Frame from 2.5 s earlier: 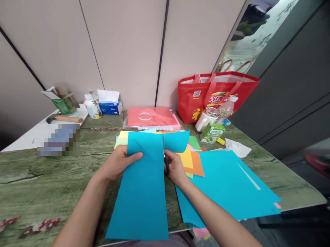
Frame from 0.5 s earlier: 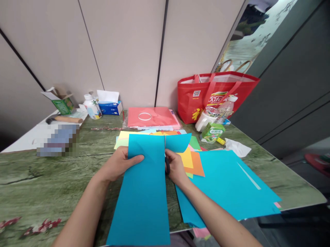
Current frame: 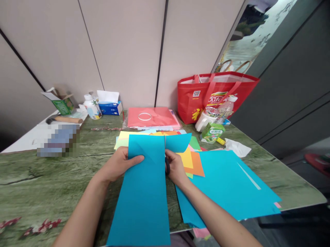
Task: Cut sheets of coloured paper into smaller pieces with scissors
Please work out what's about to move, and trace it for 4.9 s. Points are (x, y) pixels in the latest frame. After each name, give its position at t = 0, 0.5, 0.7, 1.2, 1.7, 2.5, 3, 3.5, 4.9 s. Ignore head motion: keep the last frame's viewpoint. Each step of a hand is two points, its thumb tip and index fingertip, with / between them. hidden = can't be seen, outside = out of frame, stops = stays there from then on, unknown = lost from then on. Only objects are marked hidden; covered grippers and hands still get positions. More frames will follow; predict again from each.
black-handled scissors: (167, 160) (167, 159) (170, 152) (172, 151) (179, 148) (153, 169) stops
long turquoise paper sheet: (143, 187) (143, 186) (146, 174) (140, 148) (124, 129) (138, 138) (138, 138) stops
small turquoise paper offcut: hidden (179, 144) (166, 141) (166, 141) (160, 146) (174, 158) stops
left hand: (144, 159)/(145, 158) (143, 158)/(145, 158) (142, 152)/(144, 150) (133, 140)/(134, 137) (124, 133)/(128, 129) (140, 143)/(150, 147) (142, 143)/(151, 147) (142, 143)/(152, 148) (143, 144)/(151, 152)
right hand: (158, 160)/(157, 158) (159, 157)/(160, 159) (162, 151)/(160, 152) (161, 153)/(162, 144) (167, 149)/(169, 143) (143, 176)/(144, 167) (144, 176)/(145, 168) (145, 178)/(147, 167) (144, 180)/(147, 168)

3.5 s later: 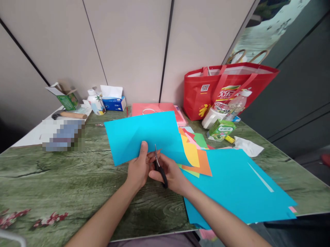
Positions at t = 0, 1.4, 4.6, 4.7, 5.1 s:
long turquoise paper sheet: (142, 136) (143, 137) (149, 138) stops
left hand: (147, 140)/(157, 145) (147, 141)/(155, 149) (149, 148)/(148, 145) (149, 149)/(148, 145) (149, 149)/(150, 148)

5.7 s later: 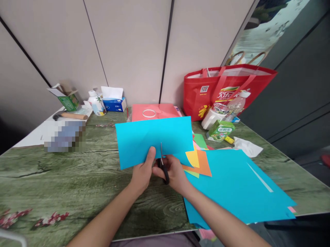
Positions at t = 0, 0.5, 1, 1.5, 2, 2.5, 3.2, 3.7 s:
left hand: (152, 149)/(150, 146) (153, 150)/(151, 145) (153, 150)/(153, 148) (153, 151)/(156, 153) (154, 152)/(156, 155) (155, 153)/(153, 148) (156, 154)/(157, 159) unknown
right hand: (150, 172)/(157, 165) (151, 170)/(159, 166) (151, 169)/(159, 167) (150, 168)/(158, 168) (150, 169)/(160, 173) stops

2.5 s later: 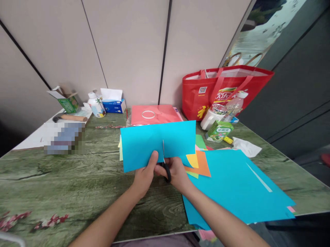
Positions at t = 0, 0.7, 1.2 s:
left hand: (154, 153)/(152, 149) (155, 154)/(157, 160) unknown

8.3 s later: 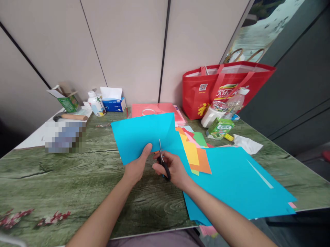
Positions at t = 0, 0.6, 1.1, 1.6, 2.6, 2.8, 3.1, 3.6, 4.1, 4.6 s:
long turquoise paper sheet: hidden (146, 136) (149, 137) (150, 136) (152, 136) stops
right hand: (152, 167)/(155, 161) (152, 166)/(156, 161) (152, 166)/(155, 159) (153, 165)/(156, 160) (152, 164)/(160, 159) (153, 165)/(165, 160) stops

